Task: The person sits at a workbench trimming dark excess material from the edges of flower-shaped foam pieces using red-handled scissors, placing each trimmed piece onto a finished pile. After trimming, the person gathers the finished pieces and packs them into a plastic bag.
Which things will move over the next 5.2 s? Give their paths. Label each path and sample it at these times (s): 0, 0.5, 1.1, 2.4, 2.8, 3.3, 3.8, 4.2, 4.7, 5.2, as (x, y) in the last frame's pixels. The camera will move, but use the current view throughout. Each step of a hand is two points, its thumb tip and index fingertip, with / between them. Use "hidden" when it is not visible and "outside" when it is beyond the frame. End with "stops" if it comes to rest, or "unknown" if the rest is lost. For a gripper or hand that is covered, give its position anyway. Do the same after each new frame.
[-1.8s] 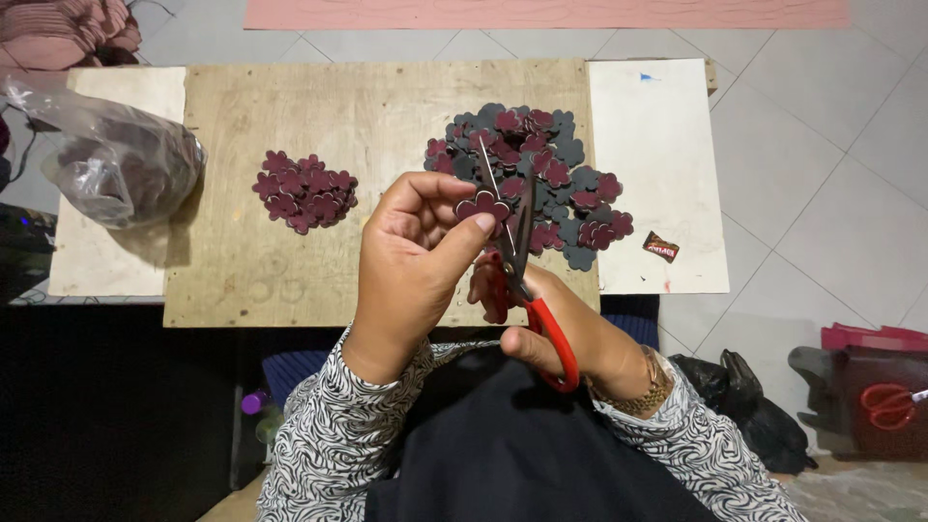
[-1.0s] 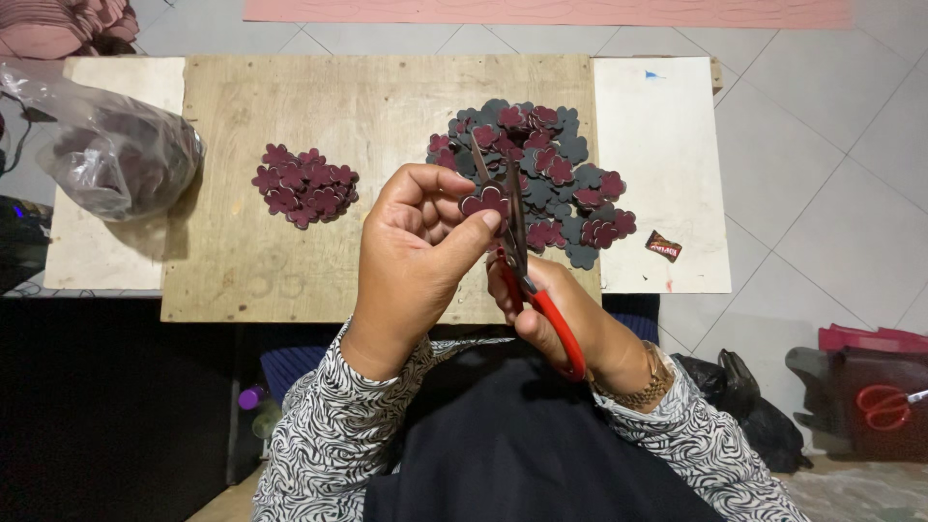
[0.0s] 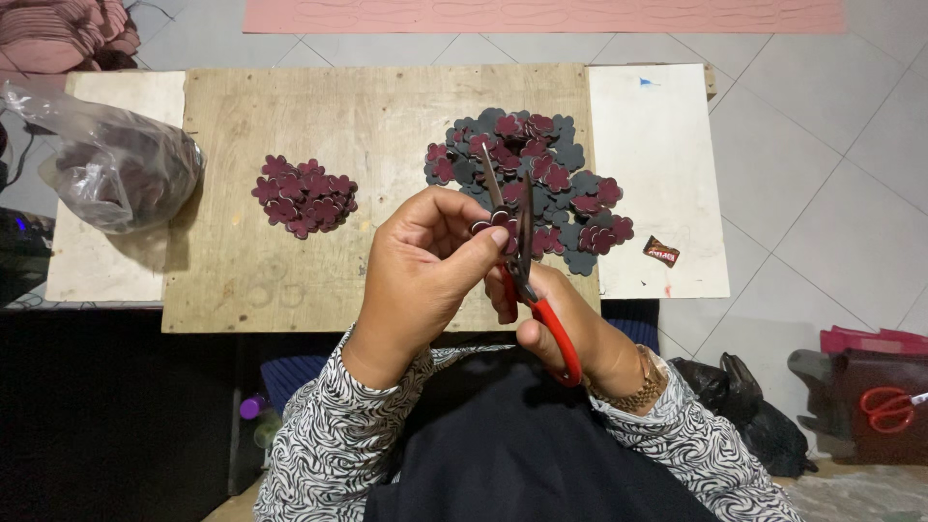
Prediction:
maroon foam flower piece: (496, 229) (508, 237) (519, 250) (486, 219) (500, 221) (497, 223) (494, 229) (489, 229) (509, 241) (505, 237)
left hand: (497, 233)/(488, 222) (504, 242)/(498, 230) (512, 250)/(507, 255) (490, 224)/(497, 213) (488, 225)/(493, 213) (493, 233)/(474, 196) (493, 236)/(472, 200) (489, 237)/(468, 210) (506, 249)/(495, 240) (503, 245)/(497, 236)
right hand: (531, 333)/(491, 301) (540, 329)/(487, 297) (542, 336)/(505, 312) (527, 332)/(502, 306) (521, 339)/(497, 301) (523, 343)/(492, 293) (535, 338)/(511, 313) (535, 333)/(514, 319) (551, 338)/(517, 327) (554, 337)/(522, 330)

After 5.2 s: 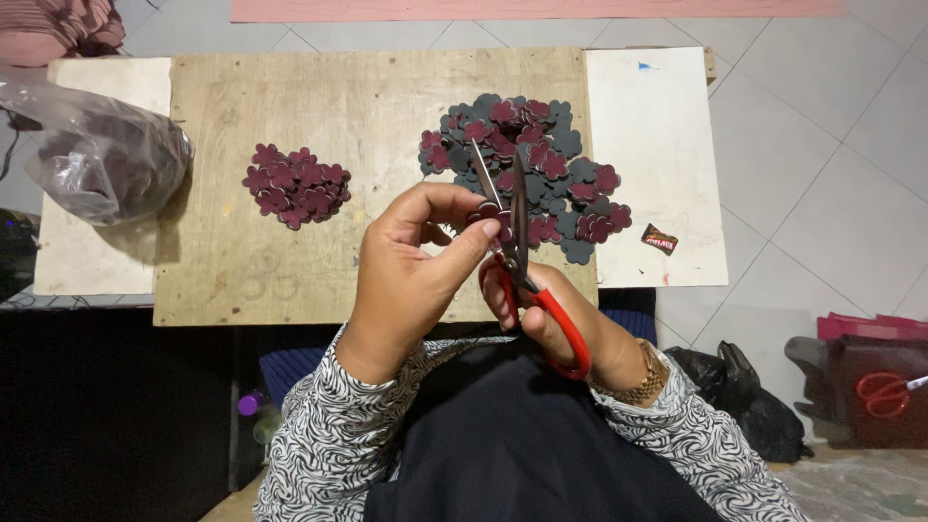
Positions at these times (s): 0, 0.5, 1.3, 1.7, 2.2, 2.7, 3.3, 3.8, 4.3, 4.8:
red-handled scissors: (519, 273) (524, 275) (527, 268) (524, 270) (521, 270) (526, 256) (506, 261) (492, 261) (513, 265) (515, 269)
maroon foam flower piece: (490, 219) (503, 234) (507, 229) (491, 225) (478, 223) (475, 213) (458, 206) (430, 200) (458, 198) (450, 208)
left hand: (488, 226)/(482, 218) (499, 235)/(499, 237) (501, 231)/(500, 235) (487, 225)/(487, 223) (475, 221)/(472, 220) (474, 220)/(466, 204) (458, 216)/(441, 184) (422, 204)/(420, 191) (456, 211)/(432, 172) (452, 210)/(455, 194)
right hand: (537, 317)/(509, 314) (543, 317)/(510, 309) (543, 310)/(514, 304) (540, 312)/(506, 300) (520, 302)/(514, 306) (543, 286)/(510, 295) (514, 304)/(481, 297) (491, 307)/(468, 299) (512, 311)/(485, 298) (514, 314)/(486, 301)

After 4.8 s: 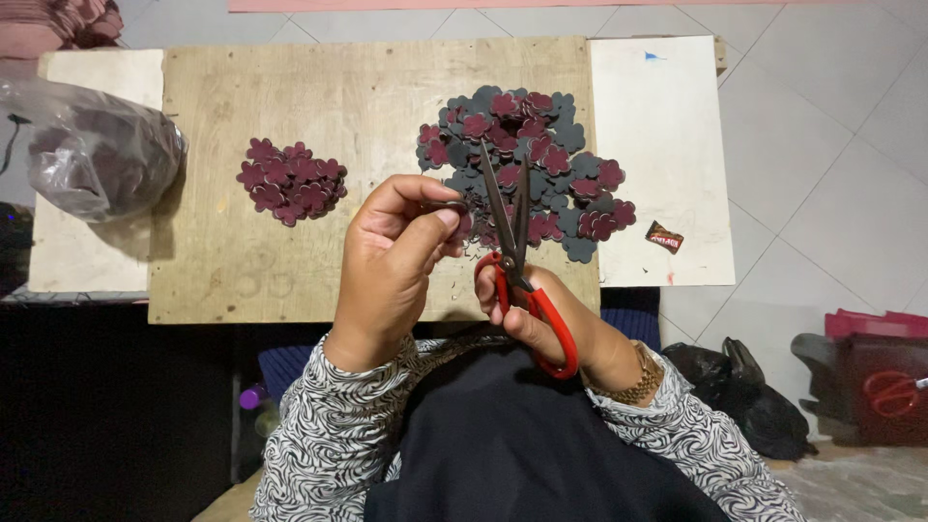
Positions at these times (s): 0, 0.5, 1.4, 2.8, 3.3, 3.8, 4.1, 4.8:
red-handled scissors: (515, 271) (491, 282) (502, 282) (506, 284) (510, 280) (517, 271) (525, 249) (549, 230)
maroon foam flower piece: (447, 207) (457, 212) (478, 220) (483, 233) (489, 241) (495, 231) (486, 222) (280, 184)
left hand: (448, 210)/(451, 193) (443, 215)/(441, 185) (470, 224)/(446, 191) (479, 237)/(471, 231) (488, 245)/(475, 249) (497, 237)/(489, 241) (485, 228)/(475, 231) (309, 178)/(262, 169)
right hand: (513, 319)/(485, 302) (488, 341)/(464, 300) (495, 342)/(473, 299) (524, 340)/(486, 308) (529, 333)/(494, 311) (524, 318)/(498, 301) (541, 299)/(506, 295) (553, 261)/(527, 264)

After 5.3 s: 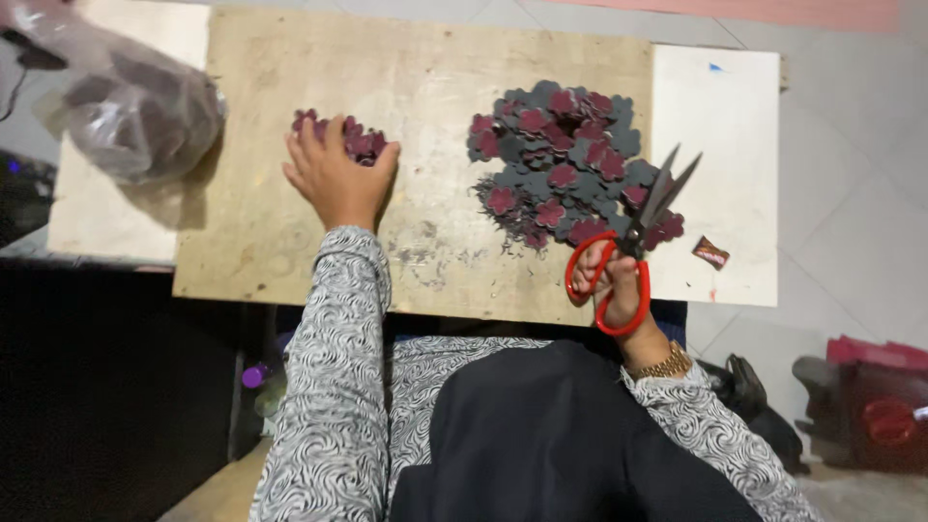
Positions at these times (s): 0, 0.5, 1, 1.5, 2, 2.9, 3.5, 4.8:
red-handled scissors: (631, 241) (634, 243) (630, 241) (622, 238) (678, 157) (629, 198) (648, 198) (515, 205)
maroon foam flower piece: hidden hidden (555, 181) (534, 174) (574, 175) (563, 195) (575, 200) hidden
left hand: (397, 150)/(334, 113) (520, 211)/(506, 176) (560, 193)/(551, 168) (529, 177)/(529, 165) (549, 183)/(554, 170) (554, 205)/(566, 173) (565, 221)/(578, 174) (526, 207)/(531, 194)
right hand: (634, 260)/(592, 263) (633, 265)/(597, 260) (619, 259)/(590, 259) (574, 242)/(575, 250) (596, 188)/(615, 176) (566, 221)/(579, 207) (581, 221)/(584, 209) (548, 221)/(563, 195)

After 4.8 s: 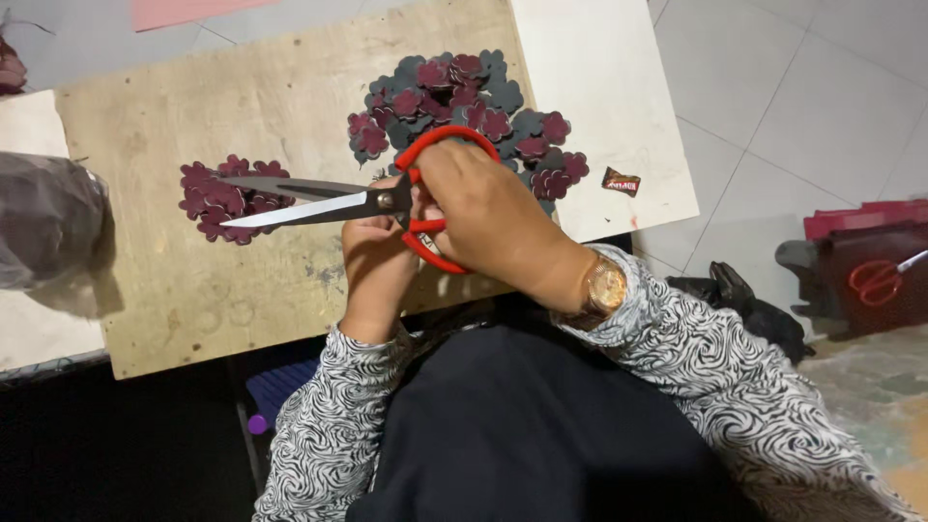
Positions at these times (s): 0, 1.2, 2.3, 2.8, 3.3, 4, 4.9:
red-handled scissors: (389, 202) (408, 172) (499, 151) (507, 154) (565, 121) (557, 129) (502, 236)
maroon foam flower piece: hidden hidden (447, 196) (446, 195) (419, 195) (405, 187) (432, 191)
left hand: (419, 195)/(422, 180) (409, 192)/(422, 188) (435, 208)/(438, 207) (434, 208)/(436, 205) (392, 193)/(405, 195) (392, 197)/(398, 186) (416, 202)/(415, 175)
right hand: (432, 206)/(430, 177) (424, 200)/(439, 169) (466, 210)/(482, 186) (452, 231)/(485, 195) (504, 168)/(530, 155) (509, 154)/(533, 159) (473, 295)/(465, 246)

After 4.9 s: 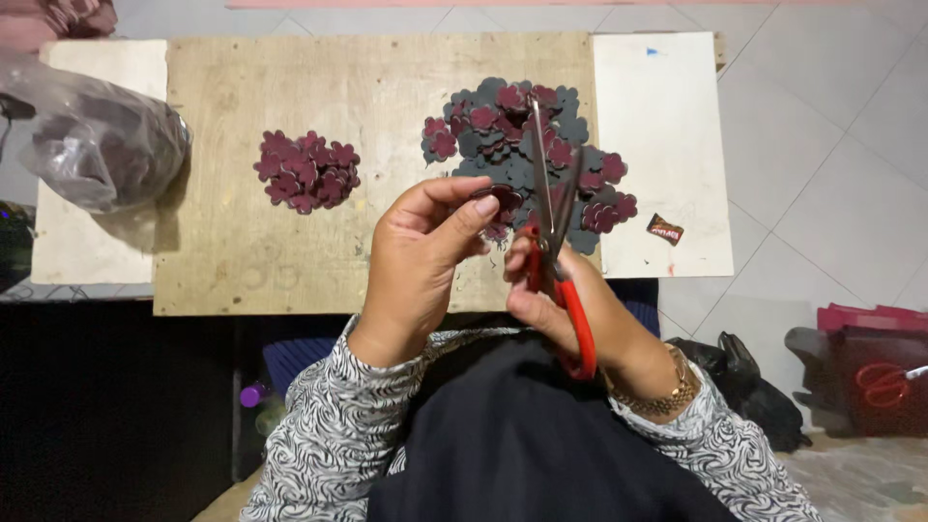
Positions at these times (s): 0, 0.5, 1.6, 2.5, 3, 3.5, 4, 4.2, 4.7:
red-handled scissors: (550, 254) (540, 275) (529, 265) (531, 259) (531, 266) (531, 269) (540, 270) stops
maroon foam flower piece: (500, 200) (525, 203) (509, 199) (509, 205) (517, 212) (520, 220) (530, 232) stops
left hand: (485, 206)/(487, 184) (510, 214)/(473, 153) (495, 215)/(453, 159) (497, 214)/(460, 165) (507, 219)/(494, 211) (508, 222)/(505, 212) (516, 231)/(516, 227) (525, 240)/(522, 245) (522, 240)/(520, 245)
right hand: (514, 300)/(512, 256) (520, 327)/(498, 247) (527, 308)/(507, 293) (531, 297)/(520, 298) (537, 304)/(515, 295) (537, 312)/(505, 298) (549, 315)/(499, 289) (549, 316)/(504, 291) (549, 309)/(508, 289)

